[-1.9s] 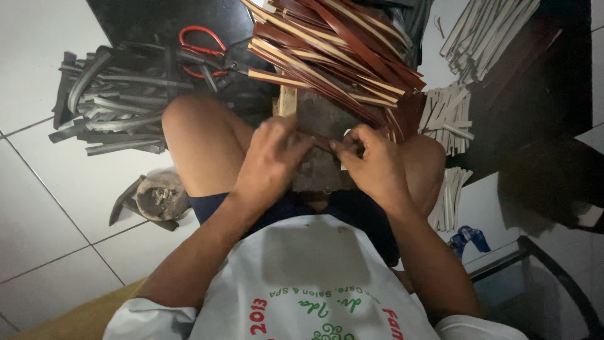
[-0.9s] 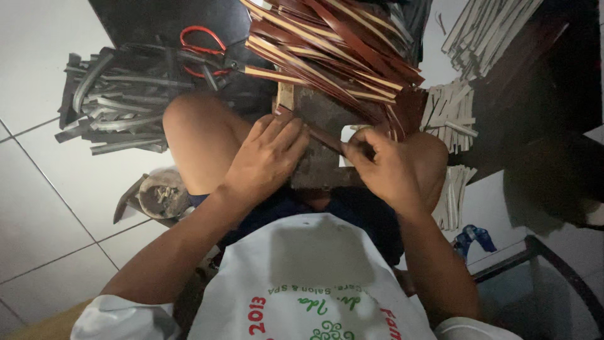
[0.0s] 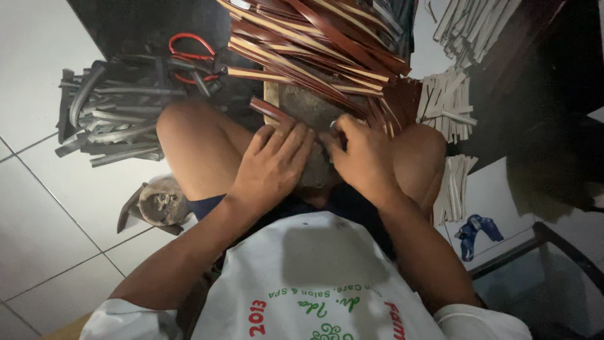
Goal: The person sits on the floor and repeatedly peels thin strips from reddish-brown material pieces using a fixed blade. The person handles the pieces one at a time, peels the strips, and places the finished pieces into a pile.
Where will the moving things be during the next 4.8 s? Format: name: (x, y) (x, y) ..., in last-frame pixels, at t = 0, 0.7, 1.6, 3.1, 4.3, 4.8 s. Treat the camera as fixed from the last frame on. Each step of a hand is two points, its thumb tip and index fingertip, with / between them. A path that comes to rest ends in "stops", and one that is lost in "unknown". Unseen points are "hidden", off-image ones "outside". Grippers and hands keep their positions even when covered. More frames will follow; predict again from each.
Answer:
reddish-brown strip: (307, 129) (316, 138) (310, 134) (294, 132) (292, 127) (306, 157)
left hand: (302, 158)/(311, 129) (297, 157)/(310, 130) (322, 171)/(333, 145) (326, 179)/(344, 155) (333, 186)/(330, 179) (294, 144)/(295, 146)
right hand: (323, 137)/(335, 132) (344, 150)/(348, 141) (361, 161)/(368, 154) (361, 163)/(366, 156) (349, 185)/(349, 179) (356, 215)/(348, 214)

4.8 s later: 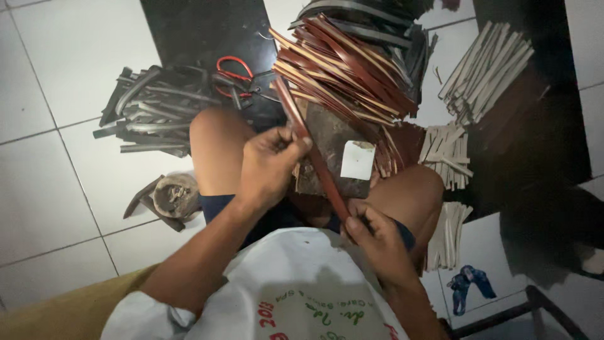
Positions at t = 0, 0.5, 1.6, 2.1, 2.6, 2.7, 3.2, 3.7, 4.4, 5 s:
reddish-brown strip: (315, 158) (349, 161) hidden hidden hidden hidden hidden hidden hidden hidden
dark gray strip: hidden hidden hidden outside (325, 137) (331, 146) (330, 145) (302, 112) (316, 138) hidden
left hand: (307, 142)/(308, 145) (319, 79)/(325, 88) (282, 122)/(287, 119) (298, 110)/(301, 102) (304, 113)/(295, 93) (300, 118)/(295, 101) (306, 125)/(297, 107) (299, 118)/(292, 109) (300, 113)/(292, 108) (302, 111)/(294, 111)
right hand: (351, 219)/(343, 219) (376, 233)/(372, 234) (401, 54)/(407, 40) (386, 23)/(388, 12) (354, 170)/(355, 162) (365, 141)/(372, 134) (345, 23)/(348, 18) (327, 132)/(326, 133) (322, 133)/(326, 134) (328, 143)/(334, 148)

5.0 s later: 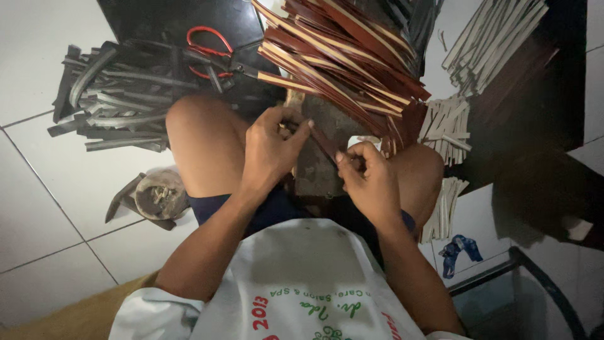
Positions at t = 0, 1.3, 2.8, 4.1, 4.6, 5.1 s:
reddish-brown strip: (327, 147) (326, 138) (324, 136) (331, 146) (322, 141) (316, 139)
left hand: (308, 123)/(299, 122) (310, 159)/(323, 131) (322, 166)/(338, 142) (340, 188)/(358, 164) (342, 187)/(359, 166) (346, 191)/(363, 170)
right hand: (338, 156)/(344, 160) (334, 137)/(345, 133) (340, 151)/(353, 141) (375, 180)/(378, 173) (367, 175)/(371, 173) (370, 182)/(372, 178)

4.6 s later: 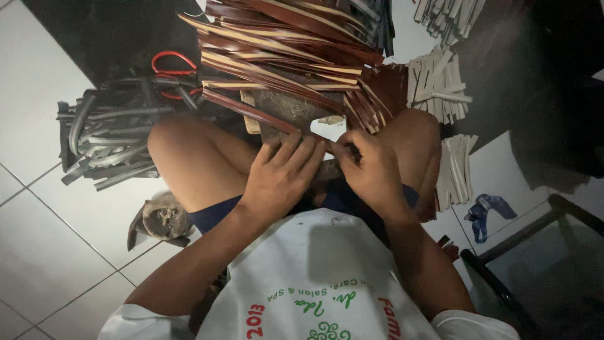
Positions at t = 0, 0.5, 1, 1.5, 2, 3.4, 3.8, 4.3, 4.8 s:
reddish-brown strip: (277, 124) (272, 124) (270, 122) (273, 125) (284, 150) (335, 155) (349, 162) (396, 194) (392, 183)
left hand: (309, 165)/(319, 140) (314, 169)/(324, 143) (310, 169)/(325, 144) (317, 183)/(326, 148) (330, 191)/(333, 185) (340, 179)/(335, 157) (346, 203)/(345, 197) (337, 249)/(341, 237) (335, 237)/(341, 218)
right hand: (336, 148)/(341, 144) (341, 154)/(344, 150) (341, 169)/(338, 150) (357, 155)/(357, 136) (342, 186)/(344, 177) (364, 224)/(366, 211) (370, 195)/(352, 190) (415, 175)/(404, 174) (452, 155)/(433, 159)

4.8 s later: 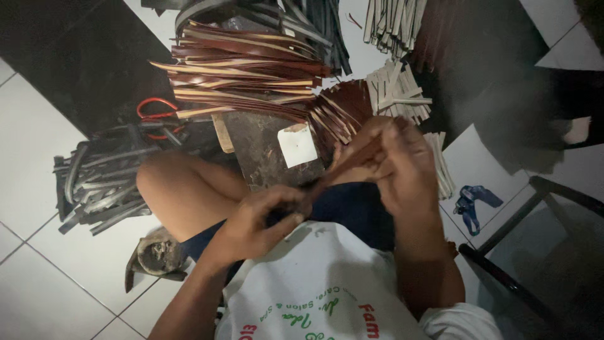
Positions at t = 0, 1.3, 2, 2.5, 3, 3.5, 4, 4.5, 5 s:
reddish-brown strip: (349, 162) (335, 169) (318, 148) (285, 151) (261, 153) (269, 150) (277, 145) stops
left hand: (309, 220)/(312, 202) (256, 180)/(266, 171) (308, 163)/(311, 156) (268, 140)/(277, 140) (220, 132)/(210, 122) (215, 132)/(211, 122) (221, 136)/(217, 130) (218, 125)/(215, 120) (217, 122)/(213, 115)
right hand: (393, 129)/(379, 136) (411, 137)/(390, 139) (327, 161)/(330, 143) (322, 163)/(323, 159) (273, 132)/(267, 98) (295, 168)/(294, 154) (286, 156)/(278, 141) (289, 156)/(271, 140) (284, 153)/(258, 134)

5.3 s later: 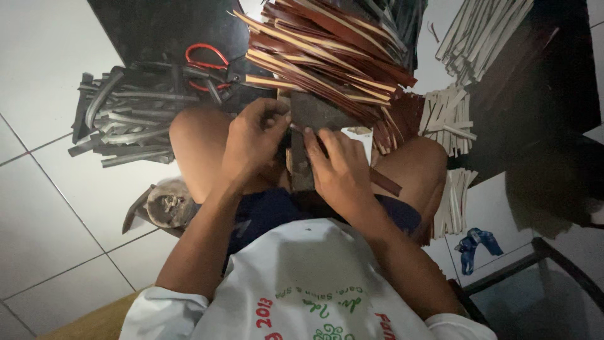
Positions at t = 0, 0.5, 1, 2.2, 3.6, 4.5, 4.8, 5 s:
dark gray strip: hidden hidden hidden hidden outside (333, 145) (305, 126) hidden
reddish-brown strip: hidden hidden hidden hidden hidden (329, 158) (327, 138) (316, 132)
left hand: (288, 118)/(282, 105) (294, 123)/(281, 105) (291, 128)/(279, 110) (287, 146)/(287, 137) outside (316, 135)/(306, 119) (298, 125)/(292, 116) (293, 123)/(292, 114)
right hand: (315, 157)/(310, 134) (319, 165)/(319, 141) (363, 192)/(362, 174) (504, 113)/(500, 109) (426, 25)/(429, 16) (350, 159)/(347, 157) (342, 142)/(342, 140) (333, 136)/(334, 136)

